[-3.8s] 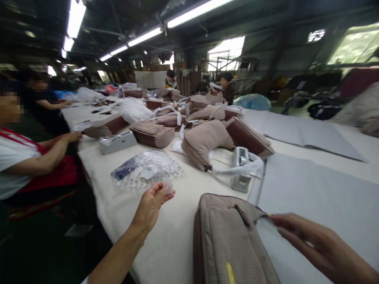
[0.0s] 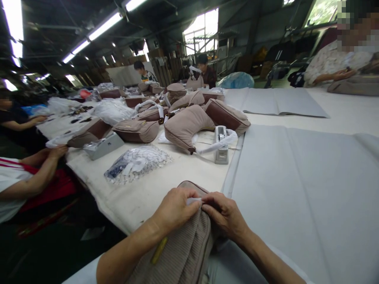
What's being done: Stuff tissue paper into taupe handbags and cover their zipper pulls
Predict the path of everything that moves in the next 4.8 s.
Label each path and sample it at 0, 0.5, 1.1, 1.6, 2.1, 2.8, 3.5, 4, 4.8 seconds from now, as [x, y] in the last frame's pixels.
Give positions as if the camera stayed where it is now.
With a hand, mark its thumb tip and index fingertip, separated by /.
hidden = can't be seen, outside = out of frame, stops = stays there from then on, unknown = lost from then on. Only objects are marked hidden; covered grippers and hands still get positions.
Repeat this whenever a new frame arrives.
taupe handbag with gold plate: [181, 241] [182, 230] [189, 227] [180, 226] [180, 225] [182, 220] [179, 224] stops
small white tissue paper strip: [194, 202] [195, 196] [195, 194] [196, 186] [209, 187] [188, 180] [189, 185] [192, 189] [188, 189]
left hand: [200, 202]/[201, 207] [203, 197]/[196, 198] [199, 192]/[198, 200] [196, 186]/[194, 187] [208, 192]/[208, 188] [193, 189]/[194, 191] [195, 183]/[191, 189] [195, 182]/[193, 184] [191, 190]/[190, 192]
right hand: [204, 206]/[201, 204] [202, 196]/[203, 199] [202, 195]/[201, 196] [207, 191]/[204, 186] [210, 191]/[210, 196] [191, 184]/[192, 184] [198, 191]/[198, 197] [198, 188]/[202, 193] [195, 194]/[195, 196]

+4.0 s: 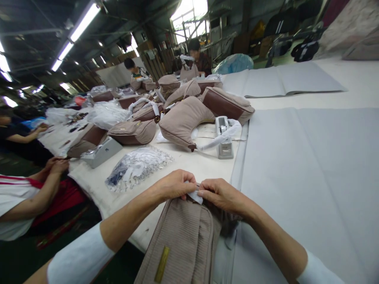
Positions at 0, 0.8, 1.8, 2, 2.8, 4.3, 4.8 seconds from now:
taupe handbag with gold plate: [182, 241] [182, 240] [179, 238] [179, 237] [182, 238] [202, 204] [204, 200]
small white tissue paper strip: [195, 196] [191, 197] [181, 200] [182, 201] [184, 208] [191, 201] [194, 196]
left hand: [197, 187]/[196, 189] [193, 197]/[193, 200] [190, 202]/[188, 201] [185, 199]/[185, 204] [182, 211]/[189, 210] [190, 201]/[191, 208] [194, 195]/[195, 202]
right hand: [201, 193]/[207, 199] [199, 202]/[199, 204] [190, 202]/[193, 207] [190, 200]/[193, 205] [195, 204]/[190, 202] unknown

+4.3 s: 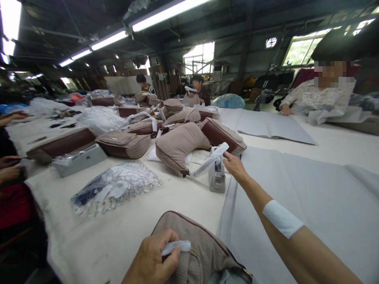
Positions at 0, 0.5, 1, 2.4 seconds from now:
taupe handbag with gold plate: [189, 252] [193, 247] [189, 257] outside
small white tissue paper strip: [177, 247] [181, 240] [185, 240] [183, 251]
piece of clear tape: hidden hidden [222, 199] [191, 247]
left hand: [175, 247]/[175, 257] [181, 239]/[181, 249] [182, 240]/[185, 247] [185, 250]/[187, 255]

